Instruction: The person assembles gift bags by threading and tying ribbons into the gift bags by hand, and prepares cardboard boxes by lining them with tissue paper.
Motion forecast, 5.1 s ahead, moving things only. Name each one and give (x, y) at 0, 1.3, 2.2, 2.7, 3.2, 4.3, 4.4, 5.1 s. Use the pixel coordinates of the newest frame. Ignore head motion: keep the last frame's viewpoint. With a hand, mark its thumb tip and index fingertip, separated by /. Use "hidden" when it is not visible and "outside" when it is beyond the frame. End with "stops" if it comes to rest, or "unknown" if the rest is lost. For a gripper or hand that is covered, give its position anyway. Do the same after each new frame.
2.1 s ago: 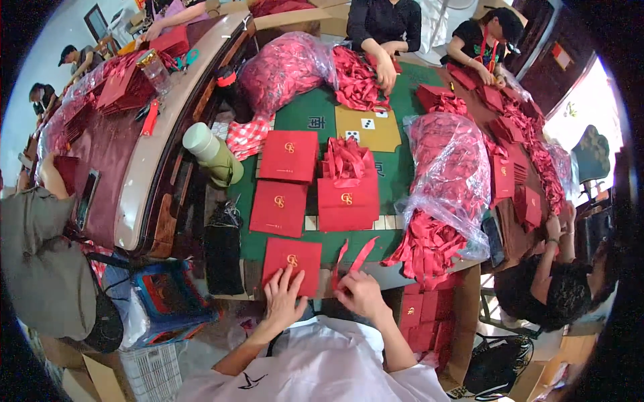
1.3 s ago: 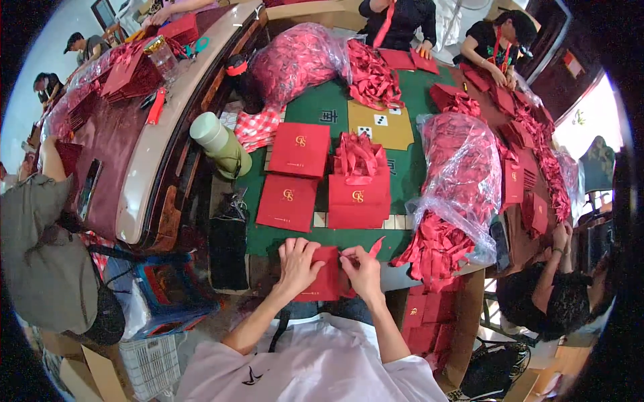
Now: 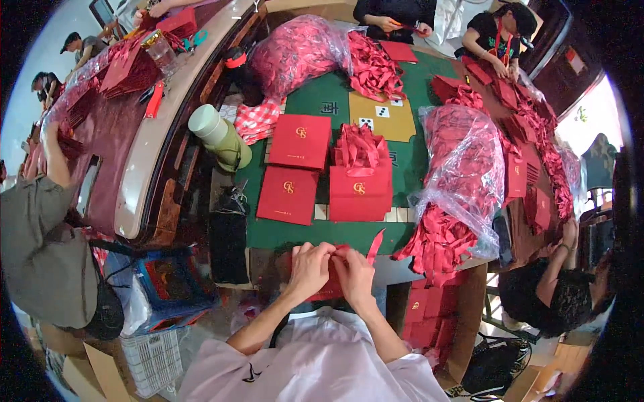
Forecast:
red paper gift bag with gold logo: (322, 277) (329, 278) (326, 272) (323, 273) (328, 274) (338, 273) (338, 274) (346, 271)
red satin ribbon: (368, 257) (352, 268) (339, 246) (333, 246) (334, 247) (337, 244) (337, 245) (343, 246)
left hand: (328, 256)/(332, 250) (342, 273)/(343, 268) (331, 250)/(329, 239) (312, 257)/(311, 247) (311, 252)/(311, 253) (321, 254)/(323, 255) (321, 254)/(324, 255) (326, 257)/(326, 254)
right hand: (337, 260)/(340, 256) (347, 239)/(346, 239) (351, 254)/(354, 249) (325, 260)/(328, 257) (319, 264)/(324, 262) (332, 270)/(334, 266) (332, 270)/(335, 266) (328, 265)/(335, 263)

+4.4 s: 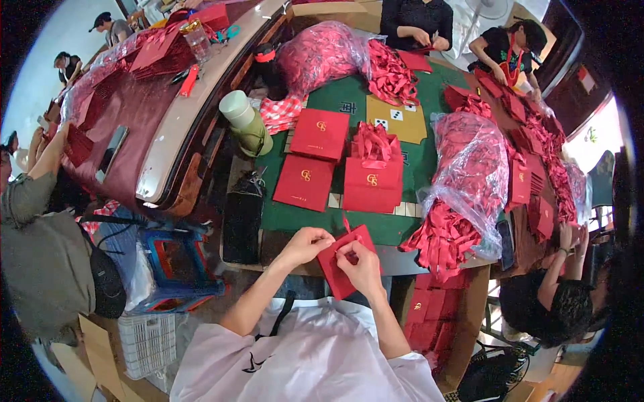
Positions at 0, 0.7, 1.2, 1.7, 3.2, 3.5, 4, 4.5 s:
red satin ribbon: (347, 232) (352, 234) (350, 230) (352, 260) (348, 242) (351, 245) (358, 257) (366, 242)
left hand: (331, 242)/(333, 243) (336, 244)/(336, 242) (335, 247)/(333, 240) (337, 252)/(342, 247) (337, 234)/(334, 229) (344, 236)/(336, 231) (347, 235)/(344, 232) (341, 254)/(339, 234)
right hand: (341, 257)/(343, 253) (337, 252)/(344, 251) (350, 243)/(351, 239) (351, 245)/(349, 244) (358, 224)/(366, 227) (356, 226)/(363, 225) (353, 230)/(353, 226) (375, 222)/(372, 224)

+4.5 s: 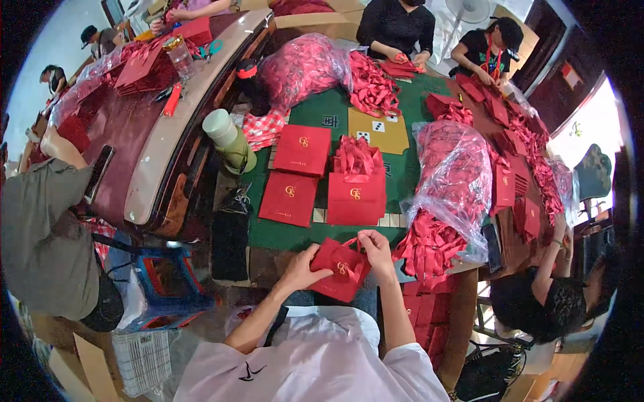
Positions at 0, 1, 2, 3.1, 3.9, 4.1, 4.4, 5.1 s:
red satin ribbon: (352, 255) (359, 241) stops
left hand: (329, 267)/(325, 247) (247, 337)/(247, 336) unknown
right hand: (360, 235)/(357, 236) (361, 271)/(360, 266) (355, 273)/(354, 267) (356, 272)/(353, 267) (362, 272)/(360, 267) stops

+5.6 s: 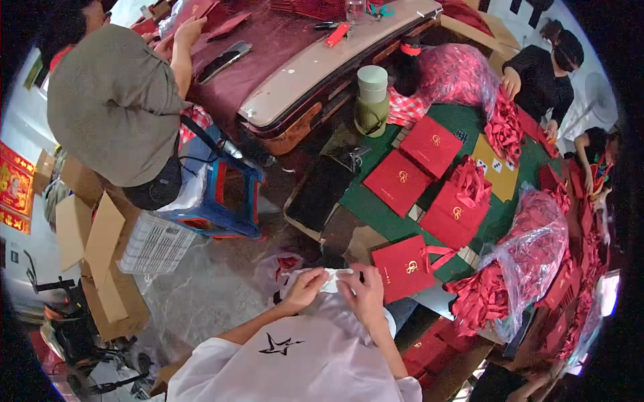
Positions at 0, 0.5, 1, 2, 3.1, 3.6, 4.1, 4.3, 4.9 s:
white tissue: (335, 279) (340, 270) (340, 272) (351, 293) (395, 272) (386, 269) (372, 261) (392, 270) (385, 266)
left hand: (324, 273)/(328, 275) (317, 263)/(326, 260) (334, 286)/(342, 266) (344, 288)/(347, 281) (263, 274)/(269, 273) (265, 315)/(269, 310) (283, 302)/(286, 297) (254, 339)/(257, 335) (276, 318)/(278, 314)
right hand: (346, 283)/(351, 274) (360, 285)/(363, 282) (359, 275)/(358, 271) (366, 285)/(364, 280) (411, 272)/(419, 266) (395, 275)/(399, 270) stops

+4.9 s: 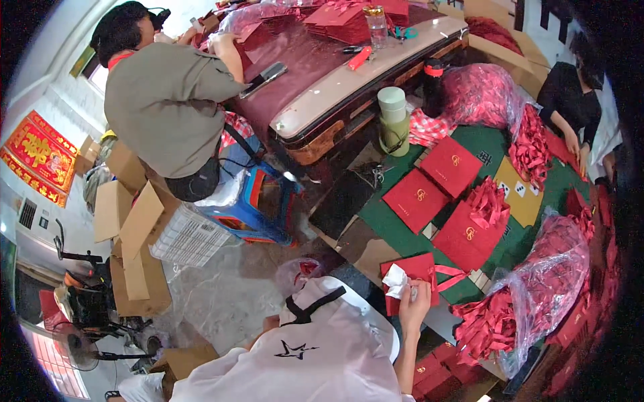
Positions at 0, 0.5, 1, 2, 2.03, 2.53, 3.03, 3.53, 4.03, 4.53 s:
white tissue: (395, 280) (396, 281) (396, 281) (400, 279) (400, 279) (395, 282) (378, 286) (365, 280) (372, 281) (327, 327)
left hand: (290, 322)/(293, 319) (265, 343)/(267, 339) (285, 318)/(286, 314) (279, 310)/(279, 311) (279, 309)/(279, 310) (278, 307)/(278, 308) (342, 293)/(347, 265) (361, 283)/(365, 281) (349, 279)/(358, 275) (307, 324)/(331, 308)
right hand: (409, 288)/(413, 286) (408, 288)/(412, 286) (409, 287)/(412, 286) (416, 286)/(419, 284) (416, 286)/(418, 285) (410, 290)/(412, 289) (393, 290)/(396, 288) (405, 291)/(401, 283) (376, 294)/(384, 281) (366, 329)/(380, 332)

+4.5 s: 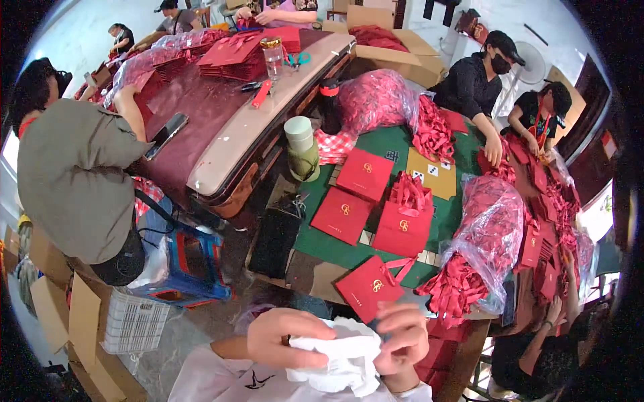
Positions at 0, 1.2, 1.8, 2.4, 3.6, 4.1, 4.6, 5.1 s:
red paper gift bag with gold logo: (369, 288) (369, 288) (369, 288) (369, 288) (373, 283) (367, 294) (363, 300) (360, 299)
red satin ribbon: (399, 268) (399, 268) (399, 268) (399, 268) (399, 268) (399, 268) (384, 272) (383, 272)
white tissue: (337, 357) hidden (352, 301) (307, 275) (291, 257) stops
left hand: (318, 364)/(330, 340) outside (345, 315)/(350, 283) (296, 273)/(298, 256) (297, 274)/(292, 249) (348, 303)/(349, 280) (370, 279)/(374, 262) (370, 285)/(371, 263)
right hand: (370, 341)/(385, 337) outside/(391, 362) (346, 316)/(357, 288) (305, 276)/(308, 265) (354, 289)/(357, 284) (393, 288)/(398, 286) (398, 260)/(405, 266) (398, 261)/(404, 265)

